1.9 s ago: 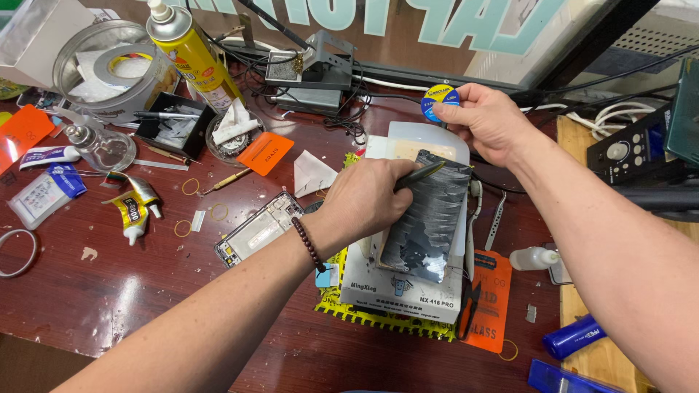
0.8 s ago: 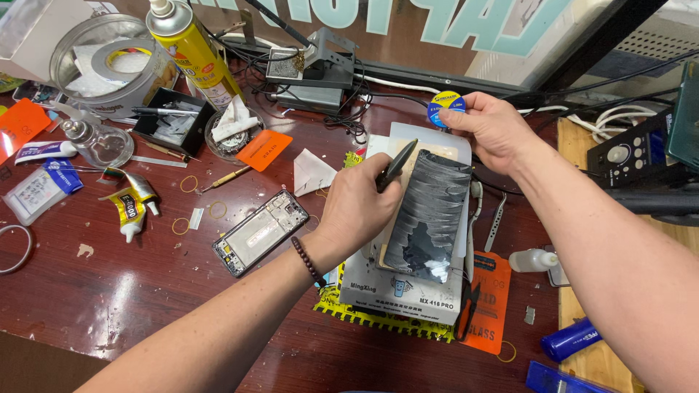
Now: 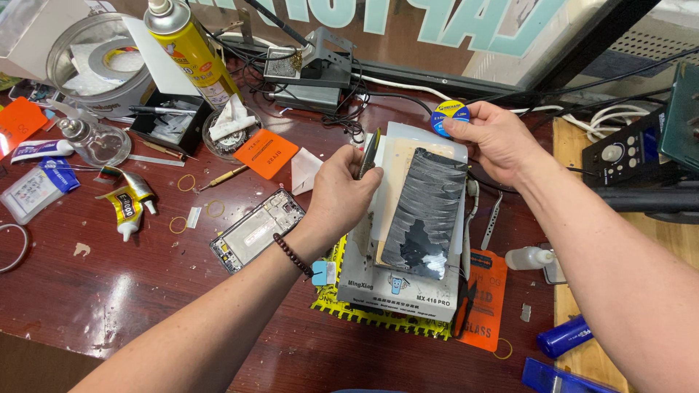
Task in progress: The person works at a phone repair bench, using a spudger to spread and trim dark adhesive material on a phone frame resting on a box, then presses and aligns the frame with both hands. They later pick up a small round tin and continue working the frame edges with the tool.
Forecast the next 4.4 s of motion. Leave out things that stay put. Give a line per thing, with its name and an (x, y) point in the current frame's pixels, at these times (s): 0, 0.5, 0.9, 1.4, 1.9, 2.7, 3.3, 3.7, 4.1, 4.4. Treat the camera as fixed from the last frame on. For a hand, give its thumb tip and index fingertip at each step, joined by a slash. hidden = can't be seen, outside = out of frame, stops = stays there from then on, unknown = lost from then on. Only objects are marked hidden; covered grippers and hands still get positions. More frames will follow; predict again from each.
small round blue and yellow tin: (450, 118) (460, 117) (458, 118) (457, 119) (462, 120) (462, 117) (453, 117) (440, 113) (432, 109) (428, 102)
dark and yellow spudger tool: (365, 169) (369, 161) (365, 161) (365, 159) (368, 157) (369, 159) (365, 166) (383, 177) (392, 178) (393, 177)
left hand: (381, 169)/(374, 166) (385, 163)/(376, 164) (382, 162)/(374, 163) (381, 162)/(374, 163) (385, 158)/(377, 159) (393, 162)/(378, 165) (386, 170)/(375, 175) (393, 179)/(396, 165) (393, 188)/(412, 165) (392, 188)/(413, 166)
right hand: (449, 123)/(450, 113) (457, 119)/(460, 114) (455, 122)/(459, 115) (455, 123)/(460, 117) (459, 125)/(464, 118) (458, 124)/(462, 116) (451, 125)/(455, 114) (436, 123)/(441, 110) (428, 119)/(434, 108) (424, 113)/(430, 101)

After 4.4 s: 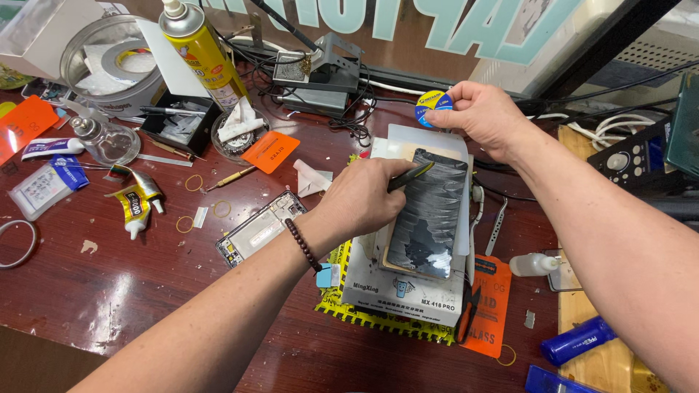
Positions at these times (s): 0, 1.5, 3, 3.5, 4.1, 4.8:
small round blue and yellow tin: (434, 108) (423, 103) (473, 107) (421, 101) (294, 190) (272, 200)
dark and yellow spudger tool: (398, 181) (396, 175) (369, 179) (301, 231) (168, 229) (176, 241)
left hand: (396, 192)/(418, 171) (395, 189)/(411, 147) (379, 160)/(377, 149) (309, 141)/(319, 153) (226, 183)/(235, 191) (250, 229)/(227, 219)
right hand: (429, 119)/(435, 107) (422, 113)/(426, 102) (464, 113)/(473, 101) (422, 95)/(425, 76) (303, 190)/(309, 175) (285, 209)/(293, 192)

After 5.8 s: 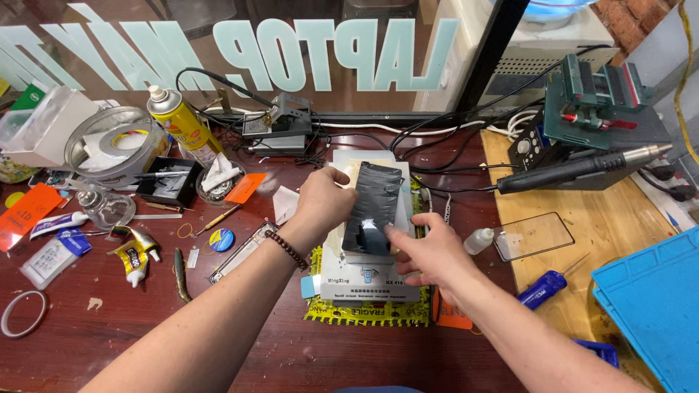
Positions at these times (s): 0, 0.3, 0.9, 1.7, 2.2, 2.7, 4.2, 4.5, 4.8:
black phone screen with adhesive residue: (372, 209) (375, 210) (383, 181) (367, 205) (369, 215) (378, 225) (377, 218) stops
left hand: (353, 194)/(345, 183) (362, 197)/(354, 184) (379, 175)/(381, 155) (364, 198)/(357, 195) (377, 206)/(362, 171) (394, 226)/(378, 194) stops
right hand: (387, 232)/(412, 224) (390, 246)/(406, 220) (432, 154)/(427, 155) (409, 213)/(415, 207) (395, 193)/(401, 173) (390, 179)/(404, 176) (389, 174)/(403, 175) (389, 175)/(404, 176) (396, 173)/(402, 173)

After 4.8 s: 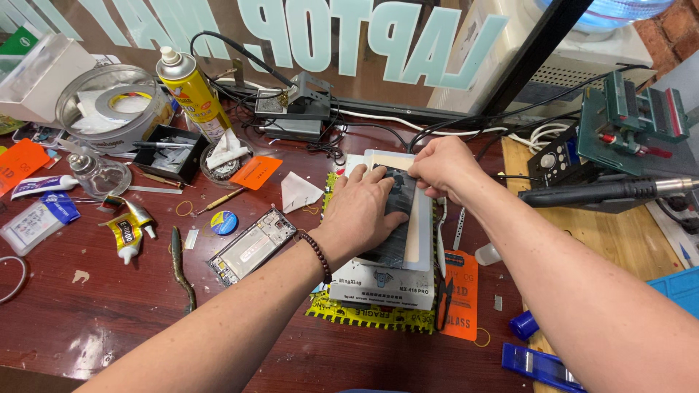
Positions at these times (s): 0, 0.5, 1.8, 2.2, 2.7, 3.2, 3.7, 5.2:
left hand: (401, 221)/(389, 188) (401, 220)/(388, 187) (400, 220)/(388, 187) (400, 220)/(388, 185) (397, 220)/(386, 188) (400, 211)/(387, 186) (389, 215)/(385, 187) (388, 213)/(385, 185)
right hand: (406, 169)/(411, 169) (404, 169)/(432, 154) (400, 170)/(425, 144) (398, 173)/(423, 144) (400, 173)/(424, 145) (396, 173)/(419, 148) stops

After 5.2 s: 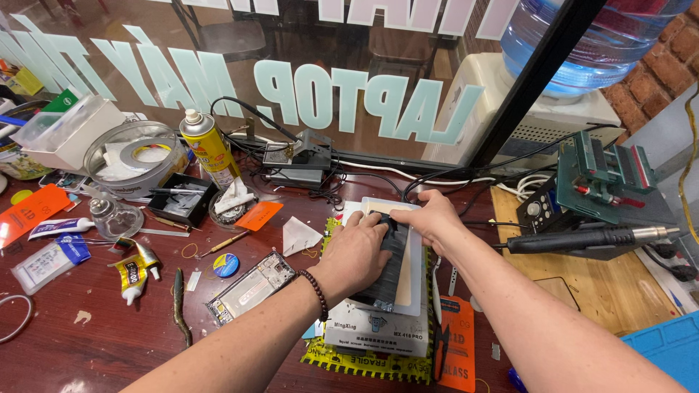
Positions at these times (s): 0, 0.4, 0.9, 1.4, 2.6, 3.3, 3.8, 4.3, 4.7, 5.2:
left hand: (385, 258)/(383, 230) (388, 256)/(383, 230) (389, 256)/(386, 228) (389, 255)/(386, 230) (388, 255)/(384, 227) (386, 257)/(377, 224) (391, 258)/(374, 227) (402, 271)/(381, 221) stops
right hand: (395, 215)/(418, 198) (406, 216)/(418, 195) (406, 220)/(419, 193) (404, 216)/(419, 194) (404, 218)/(422, 200) (407, 217)/(421, 198) (418, 223)/(431, 196) (410, 210)/(418, 204) (386, 218)/(413, 219) (394, 219)/(408, 223)

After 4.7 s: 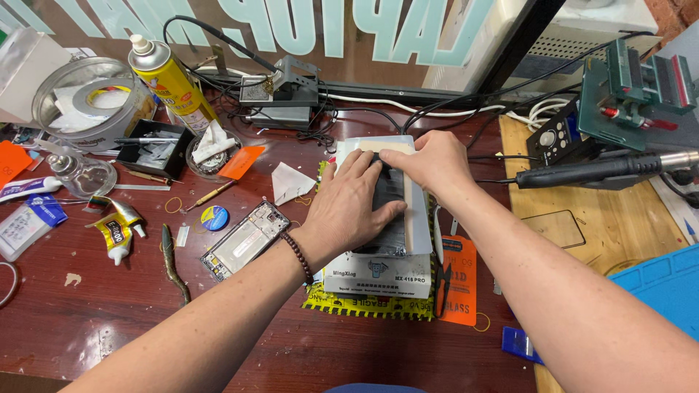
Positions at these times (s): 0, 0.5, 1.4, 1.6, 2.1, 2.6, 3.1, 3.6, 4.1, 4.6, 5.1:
left hand: (402, 209)/(376, 164) (399, 213)/(376, 170) (402, 210)/(379, 173) (402, 208)/(380, 169) (403, 208)/(385, 172) (406, 213)/(385, 170) (404, 214)/(385, 171) (402, 213)/(383, 172) (402, 213)/(381, 170) (403, 212)/(382, 170) (402, 218)/(381, 177)
right hand: (384, 158)/(412, 157) (392, 158)/(407, 162) (397, 158)/(407, 163) (395, 153)/(412, 165) (395, 149)/(408, 156) (396, 152)/(413, 163) (396, 153)/(407, 157) (400, 153)/(407, 155) (402, 152)/(403, 152) (404, 153)/(406, 153) (395, 154)/(413, 162)

